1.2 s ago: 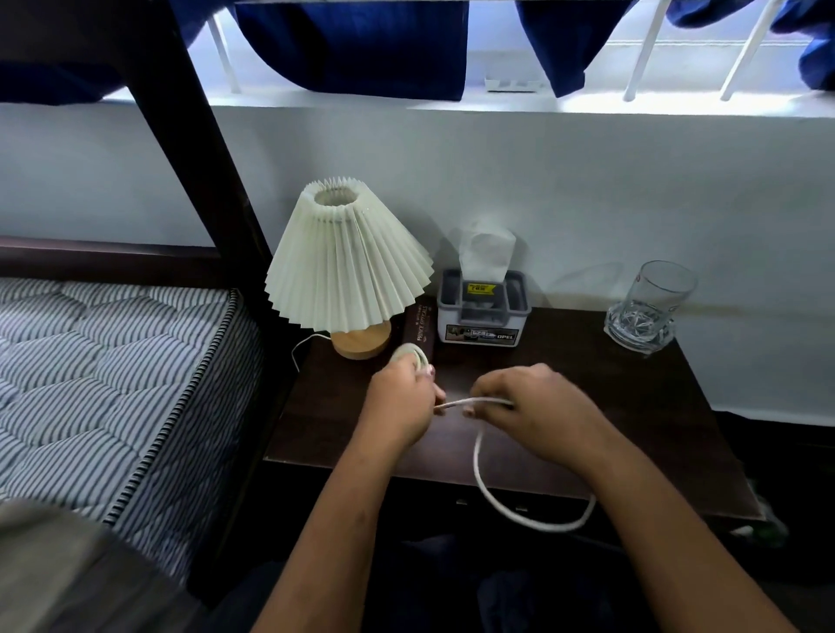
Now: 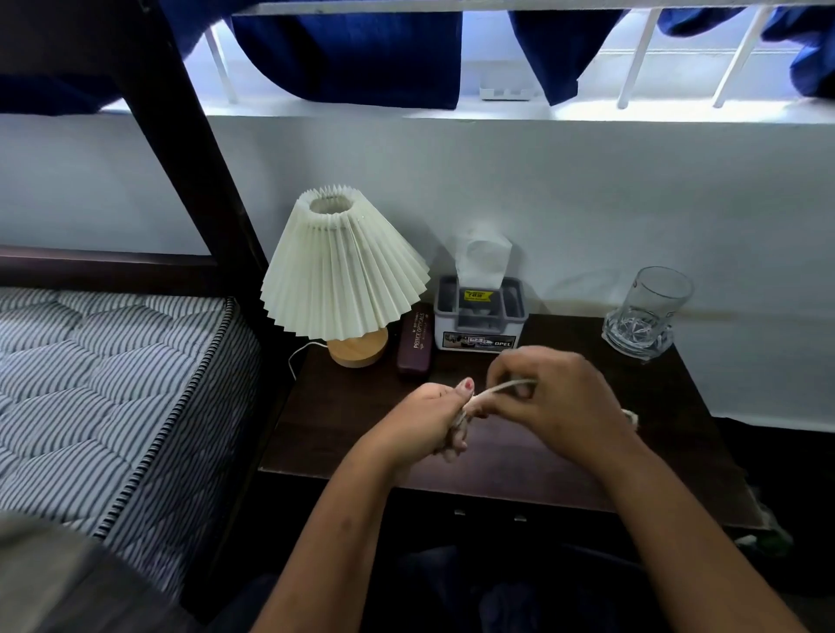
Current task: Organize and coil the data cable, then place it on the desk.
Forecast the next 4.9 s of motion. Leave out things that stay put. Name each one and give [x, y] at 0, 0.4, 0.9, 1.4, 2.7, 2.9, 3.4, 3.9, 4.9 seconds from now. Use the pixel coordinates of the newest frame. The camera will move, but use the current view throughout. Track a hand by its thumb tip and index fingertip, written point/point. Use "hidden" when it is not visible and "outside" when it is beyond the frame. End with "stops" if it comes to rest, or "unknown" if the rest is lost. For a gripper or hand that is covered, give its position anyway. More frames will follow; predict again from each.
white data cable: [475, 402] [468, 383] [457, 377] [475, 388] [473, 385] [470, 388] [464, 391] [479, 402] [467, 371]
left hand: [473, 379]/[485, 428] [445, 331]/[504, 370] [426, 333]/[465, 358] [455, 335]/[483, 370] [449, 343]/[459, 369] [453, 343]/[452, 373] [447, 331]/[471, 370] [481, 347]/[482, 406] [433, 328]/[464, 347]
right hand: [471, 402]/[493, 389] [495, 356]/[479, 344] [487, 340]/[451, 370] [474, 383]/[454, 384] [499, 366]/[479, 353] [501, 372]/[481, 361] [502, 388]/[474, 374] [530, 350]/[530, 345] [477, 359]/[461, 364]

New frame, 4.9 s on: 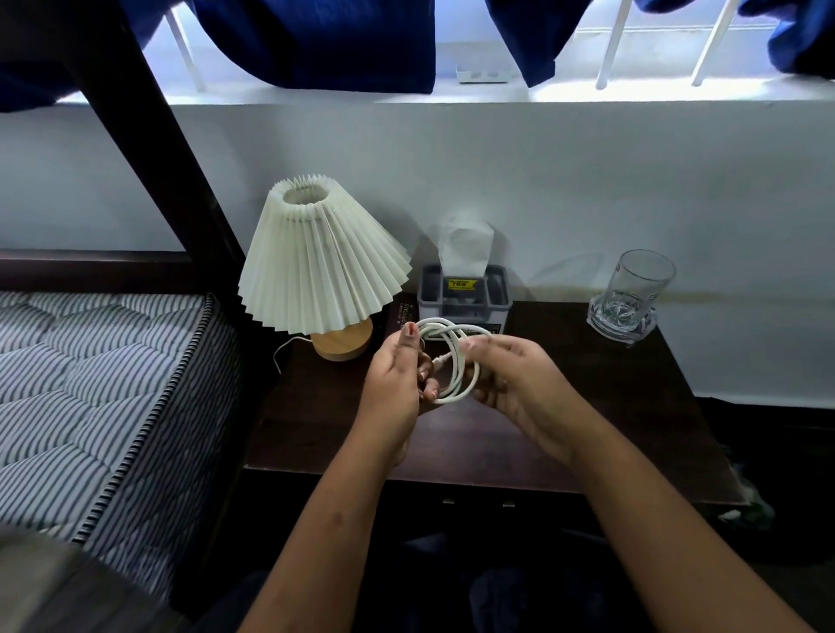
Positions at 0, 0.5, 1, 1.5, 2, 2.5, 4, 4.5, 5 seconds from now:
white data cable: [447, 360] [455, 369] [447, 363] [415, 358] [415, 345] [380, 345] [467, 366] [542, 337] [557, 329]
left hand: [412, 318]/[443, 336] [419, 327]/[443, 340] [411, 318]/[445, 340] [380, 326]/[399, 343] [381, 320]/[400, 339] [350, 320]/[370, 339] [447, 359]/[443, 349] [535, 348]/[523, 344] [548, 357]/[542, 329]
right hand: [456, 348]/[441, 354] [447, 375]/[435, 367] [431, 381]/[437, 342] [432, 399]/[429, 364] [413, 393]/[400, 363] [386, 395]/[371, 393] [483, 384]/[499, 367] [564, 356]/[557, 337] [562, 356]/[578, 320]

